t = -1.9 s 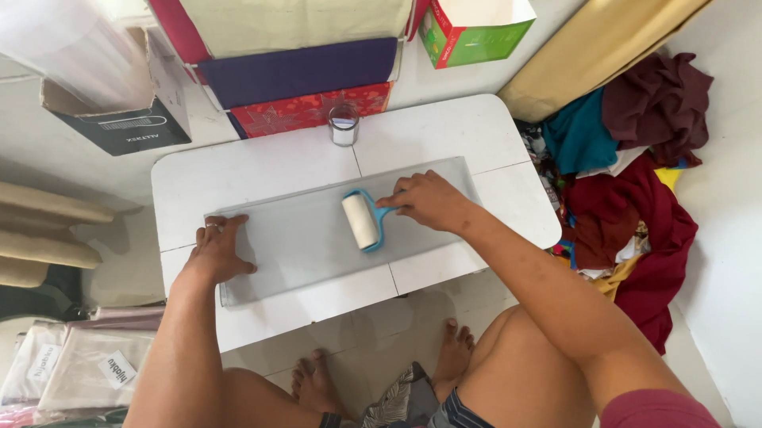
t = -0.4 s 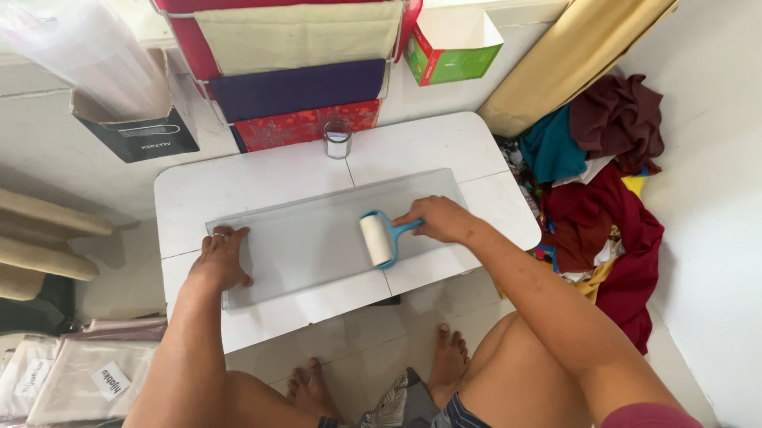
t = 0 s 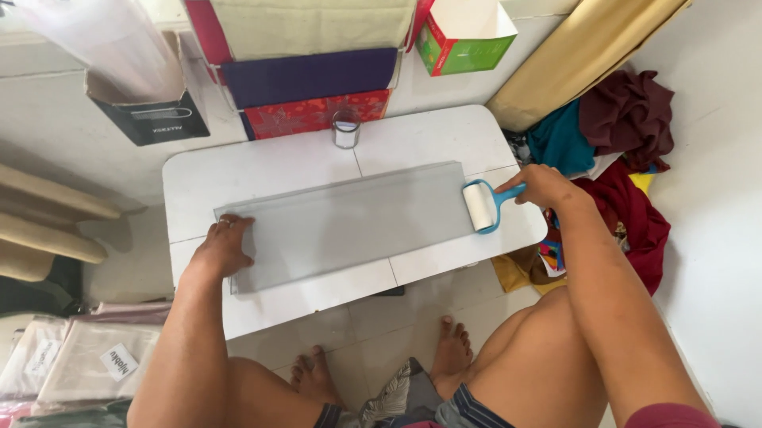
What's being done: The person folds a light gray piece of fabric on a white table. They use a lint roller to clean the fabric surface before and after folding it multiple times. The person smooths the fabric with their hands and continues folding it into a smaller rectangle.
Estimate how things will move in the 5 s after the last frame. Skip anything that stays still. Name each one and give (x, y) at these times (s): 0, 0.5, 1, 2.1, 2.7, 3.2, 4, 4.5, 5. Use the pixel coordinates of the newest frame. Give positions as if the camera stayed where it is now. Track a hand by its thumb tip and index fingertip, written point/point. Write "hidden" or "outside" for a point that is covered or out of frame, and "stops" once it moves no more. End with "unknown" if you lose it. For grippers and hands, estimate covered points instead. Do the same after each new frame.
blue-handled lint roller: (487, 204) (368, 237) (270, 264) (310, 213) (227, 223) (309, 205) (461, 206) stops
left hand: (247, 265)/(248, 222) (234, 247)/(240, 220) (216, 240)/(224, 214) (220, 245)/(228, 219) (190, 241)/(193, 214) (235, 245)/(240, 222) (254, 237)/(250, 222) (267, 248)/(262, 227) (268, 251)/(260, 224)
right hand: (518, 203)/(497, 191) (398, 233)/(380, 228) (297, 260)/(278, 255) (339, 208)/(323, 200) (257, 213)/(240, 211) (342, 200)/(321, 193) (485, 200)/(480, 190) (480, 198)/(476, 191) (479, 202)/(474, 195)

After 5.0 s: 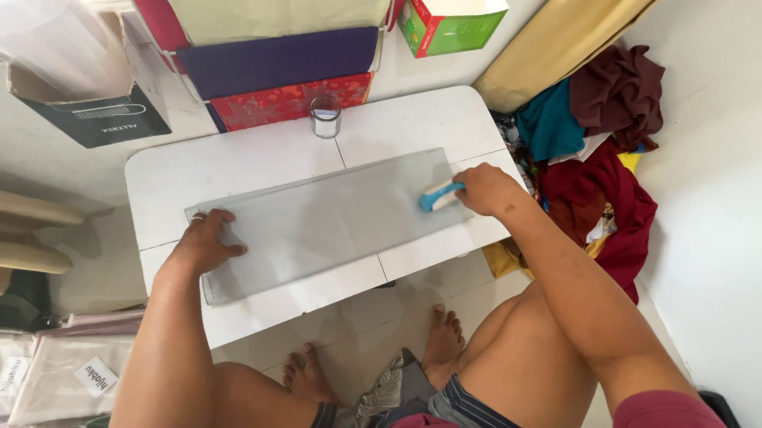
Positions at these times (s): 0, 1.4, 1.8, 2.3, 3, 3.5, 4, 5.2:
blue-handled lint roller: (441, 196) (427, 210) (307, 244) (244, 254) (212, 224) (411, 170) (436, 187) (441, 218)
left hand: (239, 250)/(229, 221) (216, 242)/(220, 221) (199, 241)/(213, 221) (188, 229)/(202, 213) (193, 230)/(197, 216) (220, 238)/(214, 219) (229, 237)/(228, 221) (237, 243)/(232, 222)
right hand: (460, 190)/(455, 182) (459, 206)/(440, 198) (338, 239)/(317, 238) (274, 245)/(253, 241) (249, 215)/(227, 213) (439, 165)/(422, 160) (456, 187)/(447, 176) (462, 209)/(464, 206)

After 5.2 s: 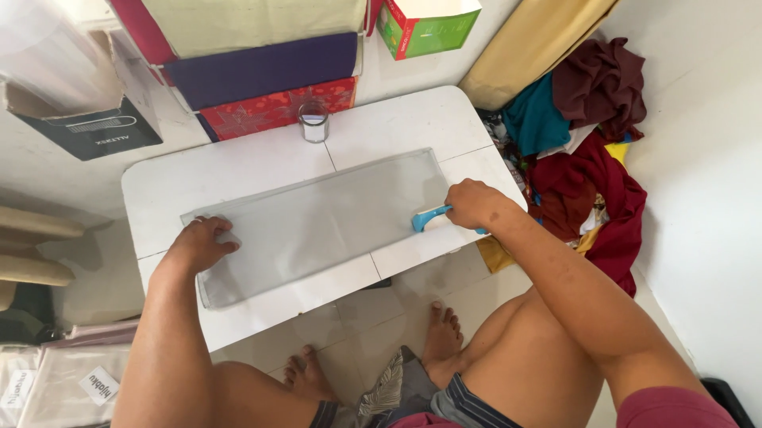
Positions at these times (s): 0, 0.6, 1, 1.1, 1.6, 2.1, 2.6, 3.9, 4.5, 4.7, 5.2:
blue-handled lint roller: (431, 218) (405, 165) (354, 177) (347, 169) (317, 198) (288, 238) (259, 260) (203, 270) (272, 253) (358, 224) (451, 187)
left hand: (232, 249)/(226, 229) (228, 250)/(224, 234) (220, 248)/(216, 226) (217, 245)/(212, 216) (211, 245)/(204, 218) (204, 241)/(207, 223) (194, 241)/(203, 219) (152, 227)/(165, 212) (208, 282)/(211, 233) (207, 282)/(209, 234) (212, 261)/(209, 232)
right hand: (451, 208)/(453, 205) (418, 176)/(419, 171) (374, 189)/(370, 178) (368, 184)/(364, 171) (333, 210)/(336, 201) (302, 252)/(303, 236) (268, 264)/(275, 248) (212, 304)/(220, 273) (310, 246)/(286, 243) (390, 218)/(367, 214) (477, 183)/(458, 174)

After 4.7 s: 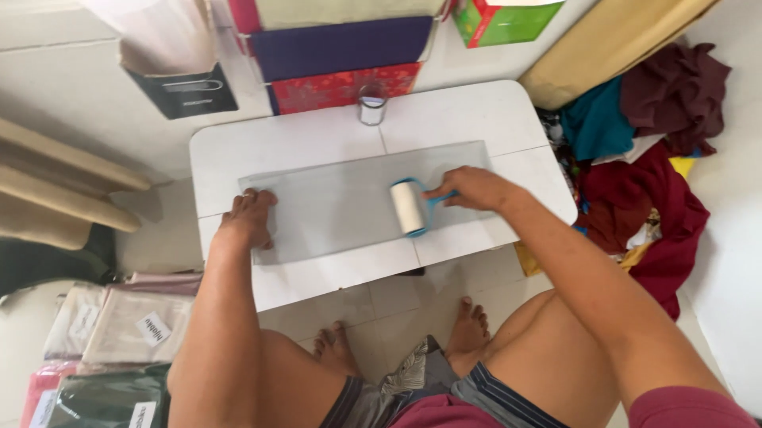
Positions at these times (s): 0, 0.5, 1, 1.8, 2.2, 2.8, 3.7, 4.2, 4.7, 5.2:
blue-handled lint roller: (414, 207) (511, 179) outside (528, 4) (528, 4) (528, 4) (528, 4) (528, 4) outside (385, 194)
light gray folded fabric: (369, 202) (369, 202) (369, 202) (379, 197) (379, 205) (388, 150) (371, 213) (382, 218) stops
left hand: (267, 247)/(272, 203) (272, 228)/(271, 202) (273, 198)/(280, 164) (277, 194)/(280, 177) (269, 202)/(270, 192) (243, 206)/(246, 197) (266, 271)/(268, 235) (294, 241)/(295, 212) (308, 248)/(310, 214) (279, 268)/(279, 220)
right hand: (446, 204)/(423, 198) (538, 178)/(519, 168) outside (433, 160)/(424, 136) (465, 166)/(458, 152) (522, 142)/(518, 131) (491, 215)/(465, 178) (528, 62)/(558, 31) outside (418, 183)/(400, 174)

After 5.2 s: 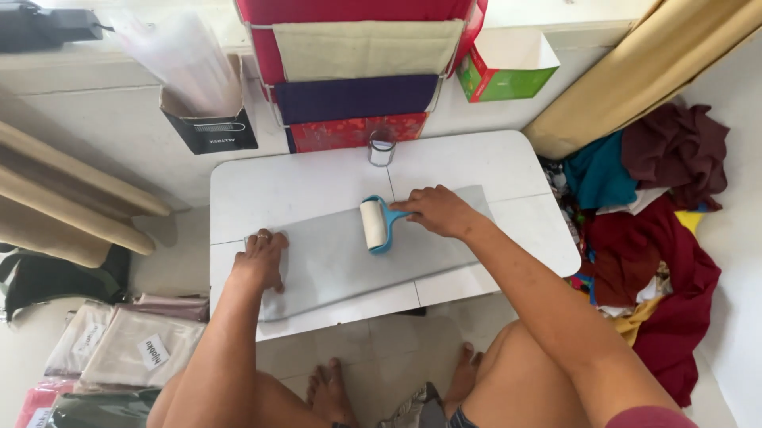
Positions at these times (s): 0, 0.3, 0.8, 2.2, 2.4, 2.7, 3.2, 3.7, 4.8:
blue-handled lint roller: (380, 224) (456, 200) (485, 193) (484, 212) (497, 208) (477, 211) (479, 220) (472, 223) (397, 246)
left hand: (276, 289)/(281, 245) (276, 289)/(281, 243) (276, 285)/(283, 242) (276, 288)/(281, 240) (279, 286)/(281, 239) (282, 281)/(280, 252) (281, 279)/(279, 254) (274, 291)/(278, 252) (261, 277)/(257, 254)
right hand: (410, 215)/(394, 206) (485, 194)/(464, 186) (515, 186)/(497, 178) (513, 208)/(496, 197) (525, 208)/(513, 194) (499, 213)/(500, 204) (502, 216)/(504, 211) (491, 223)/(492, 216) (426, 239)/(407, 232)

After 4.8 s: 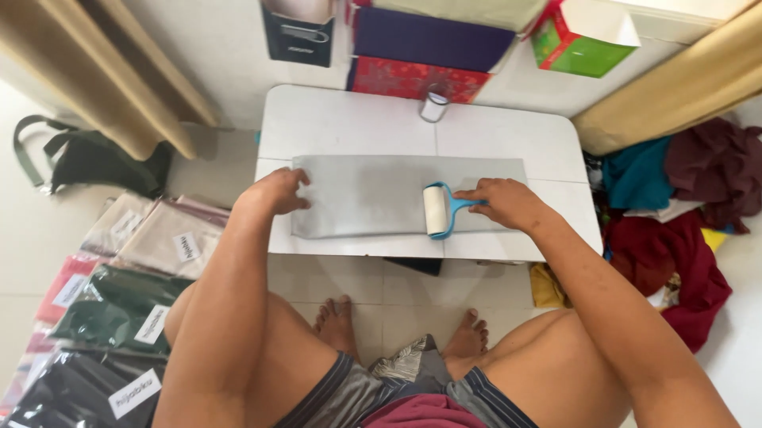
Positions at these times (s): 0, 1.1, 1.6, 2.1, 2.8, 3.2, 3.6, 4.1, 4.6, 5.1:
blue-handled lint roller: (442, 209) (387, 196) (348, 174) (307, 171) (511, 174) (542, 190) (531, 167) (544, 216) (656, 9) (645, 43)
left hand: (303, 207)/(303, 184) (292, 181)/(300, 161) (285, 164)/(294, 143) (279, 165)/(294, 147) (308, 193)/(318, 169) (319, 193)/(326, 174) (322, 206)/(327, 188) (323, 208)/(325, 187) (315, 222)/(320, 191) (336, 234)/(323, 190)
right hand: (473, 208)/(456, 197) (418, 208)/(404, 188) (379, 177)/(363, 164) (344, 169)/(324, 158) (543, 174)/(526, 163) (561, 197)/(557, 185) (546, 186)/(546, 172) (568, 218)/(564, 209) (674, 24)/(683, 15) (600, 72)/(660, 32)

